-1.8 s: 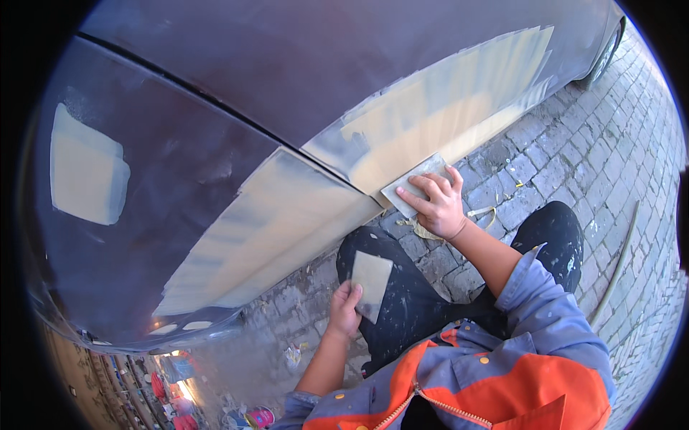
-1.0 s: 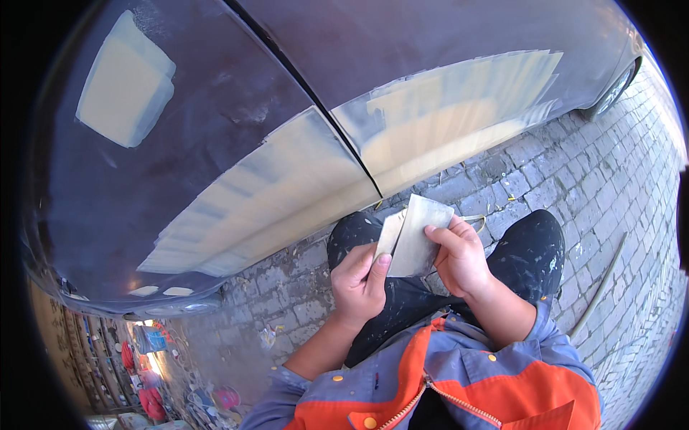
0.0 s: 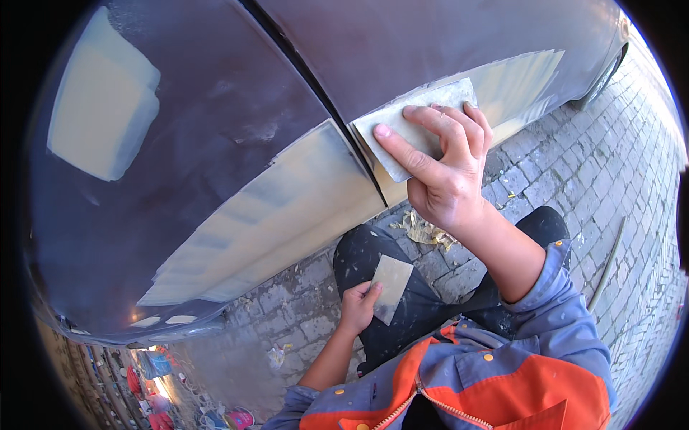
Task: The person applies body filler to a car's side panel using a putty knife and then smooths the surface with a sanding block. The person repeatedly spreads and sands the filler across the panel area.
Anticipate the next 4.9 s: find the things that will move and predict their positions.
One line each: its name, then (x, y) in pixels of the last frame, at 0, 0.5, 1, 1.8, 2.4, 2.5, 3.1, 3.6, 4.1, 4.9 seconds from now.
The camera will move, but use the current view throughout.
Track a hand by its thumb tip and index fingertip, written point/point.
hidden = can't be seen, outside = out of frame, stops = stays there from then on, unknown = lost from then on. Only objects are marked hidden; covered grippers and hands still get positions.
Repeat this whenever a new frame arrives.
metal putty scraper blade: (416, 127) (414, 159) (413, 174) (418, 179) (440, 239) (436, 250) (430, 147) (423, 124) (419, 157) (416, 176)
metal putty scraper blade: (389, 288) (387, 289) (386, 290) (380, 288) (394, 265) (384, 259) (385, 291) stops
left hand: (379, 284)/(385, 286) (377, 286)/(383, 289) (376, 287)/(381, 289) (366, 284)/(376, 283) (378, 268)/(383, 269) (374, 264)/(380, 263) (374, 285)/(379, 287) stops
right hand: (410, 163)/(378, 134) (407, 189)/(379, 172) (405, 199)/(383, 188) (412, 197)/(394, 191) (442, 251)/(424, 236) (440, 245)/(429, 236) (422, 187)/(389, 163) (406, 165)/(374, 139) (403, 187)/(377, 173) (404, 201)/(382, 193)

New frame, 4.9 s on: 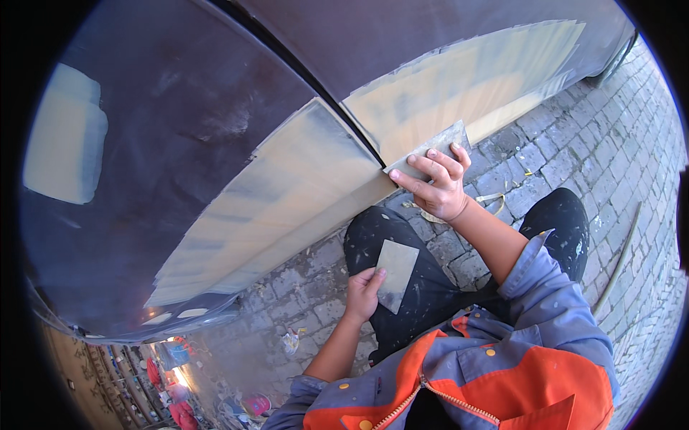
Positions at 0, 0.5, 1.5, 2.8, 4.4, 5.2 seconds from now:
metal putty scraper blade: (428, 155) (430, 159) (433, 165) (428, 166) (409, 171) (416, 203)
right hand: (416, 182)/(391, 175) (419, 188)/(395, 179) (424, 193)/(401, 180) (419, 187)/(395, 178) (418, 173)/(415, 169) (421, 208)/(415, 203)

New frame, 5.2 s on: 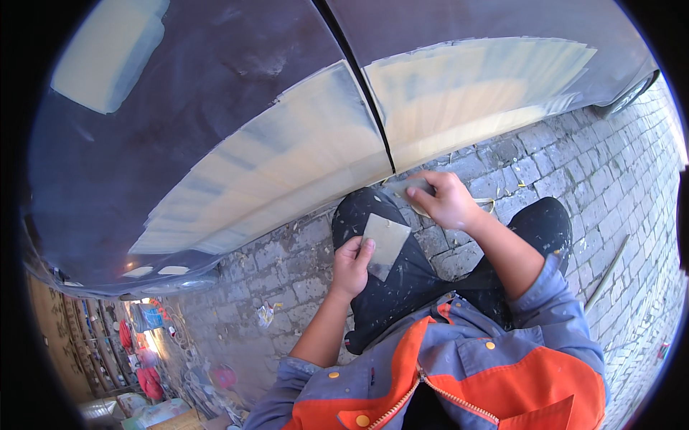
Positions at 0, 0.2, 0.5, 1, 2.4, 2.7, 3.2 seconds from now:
metal putty scraper blade: (409, 187) (423, 226) (437, 227) (482, 204) hidden hidden hidden
metal putty scraper blade: (383, 245) (388, 236) (400, 212) (447, 227) hidden hidden hidden
left hand: (369, 240)/(376, 241) (376, 233)/(380, 233) (401, 220)/(399, 212) (444, 229)/(442, 220) unknown
right hand: (414, 192)/(409, 187) (423, 224)/(412, 218) (446, 202)/(438, 201) (492, 188)/(485, 183) unknown

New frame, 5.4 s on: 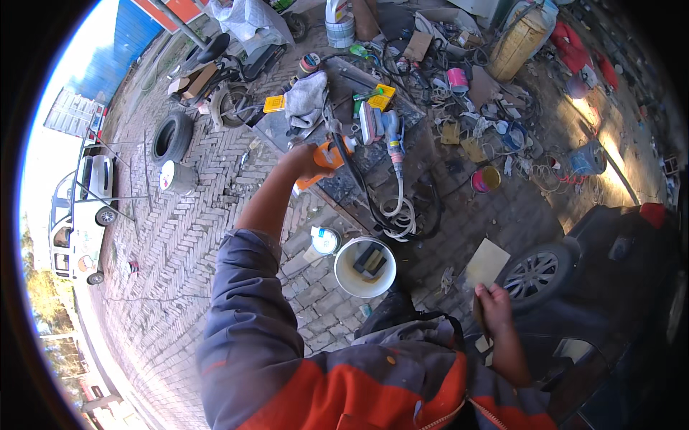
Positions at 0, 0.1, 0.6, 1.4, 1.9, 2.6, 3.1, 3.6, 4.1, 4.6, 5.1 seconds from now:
metal putty scraper blade: (480, 316) (478, 306) (480, 268) (397, 296) (317, 369) (242, 380) (249, 427) outside outside outside (259, 410)
metal putty scraper blade: (483, 268) (480, 260) (461, 227) (347, 296) (285, 372) (233, 389) outside outside outside outside (281, 417)
orange filler tube: (325, 161) (320, 171) (292, 219) (369, 366) (326, 428) (282, 429) outside outside outside outside (286, 422)
left hand: (332, 173)/(318, 151) (330, 175)/(312, 171) (302, 224)/(298, 217) (397, 362)/(393, 351) (329, 418)/(331, 413) (278, 418)/(279, 421) outside outside outside outside (279, 418)/(291, 421)
right hand: (479, 286)/(475, 296) (475, 278)/(471, 287) (464, 243)/(458, 243) (356, 300)/(359, 300) (294, 375)/(295, 372) (238, 388)/(242, 389) outside outside outside outside (275, 416)/(281, 413)

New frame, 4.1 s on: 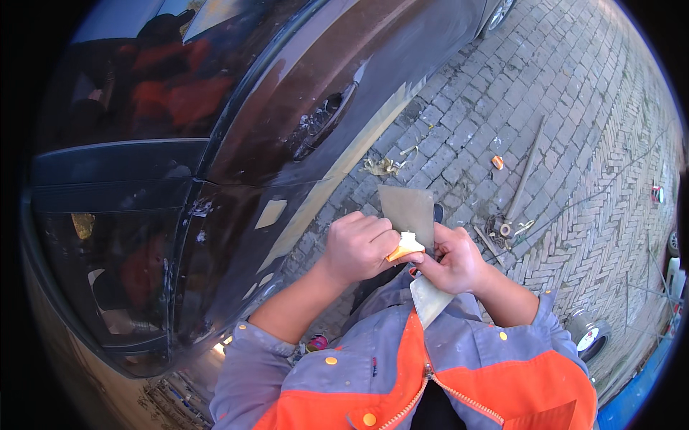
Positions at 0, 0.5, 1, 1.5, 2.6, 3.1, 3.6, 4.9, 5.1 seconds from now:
metal putty scraper blade: (430, 298) (442, 262) (493, 173) (456, 157) (413, 141) (395, 151) (430, 100) (422, 88) (424, 89)
metal putty scraper blade: (408, 217) (424, 188) (455, 152) (432, 149) (387, 145) (386, 140) (406, 162) stops
orange filler tube: (401, 249) (418, 212) (444, 160) (395, 183) (403, 174) stops
left hand: (419, 260)/(386, 247) (427, 219)/(400, 213) (456, 170)/(435, 164) (407, 178)/(398, 178) (383, 158)/(385, 153) (392, 155)/(387, 147) (390, 166)/(401, 166) stops
right hand: (412, 257)/(415, 244) (425, 219)/(424, 210) (465, 156)/(456, 163) (438, 152)/(435, 156) (413, 142)/(408, 140) (404, 155)/(392, 149) (437, 105)/(429, 101) (425, 96)/(416, 95) (428, 97)/(418, 94)

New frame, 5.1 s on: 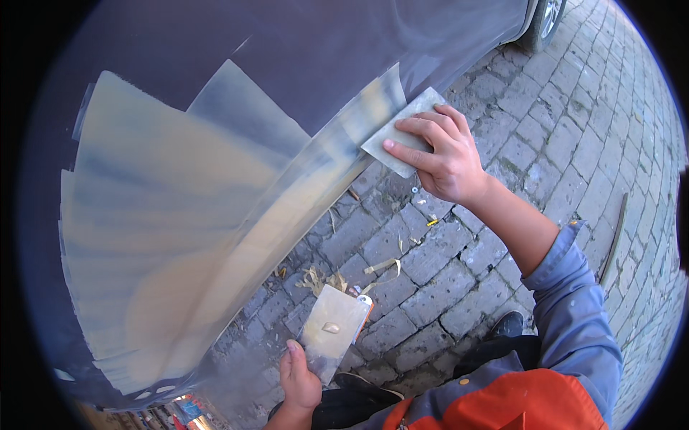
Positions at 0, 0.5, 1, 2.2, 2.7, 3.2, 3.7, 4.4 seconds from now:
metal putty scraper blade: (407, 132) (376, 110) (391, 139) (362, 141) (384, 159) (330, 155) (342, 160) (365, 181)
metal putty scraper blade: (329, 331) (326, 334) (321, 332) (318, 342) (319, 344) (317, 348) stops
left hand: (289, 343)/(314, 331) (285, 346)/(309, 335) (279, 343)/(311, 334) (277, 356)/(301, 343) (276, 356)/(306, 348) (272, 362)/(304, 354) (271, 361)/(303, 351) (268, 365)/(301, 358)
right hand: (419, 157)/(385, 145) (386, 137)/(348, 131) (403, 162)/(369, 157) (377, 166)/(335, 160) (394, 181)/(360, 175) (345, 181)/(299, 178) (354, 183)/(312, 181) (376, 204)/(337, 198)

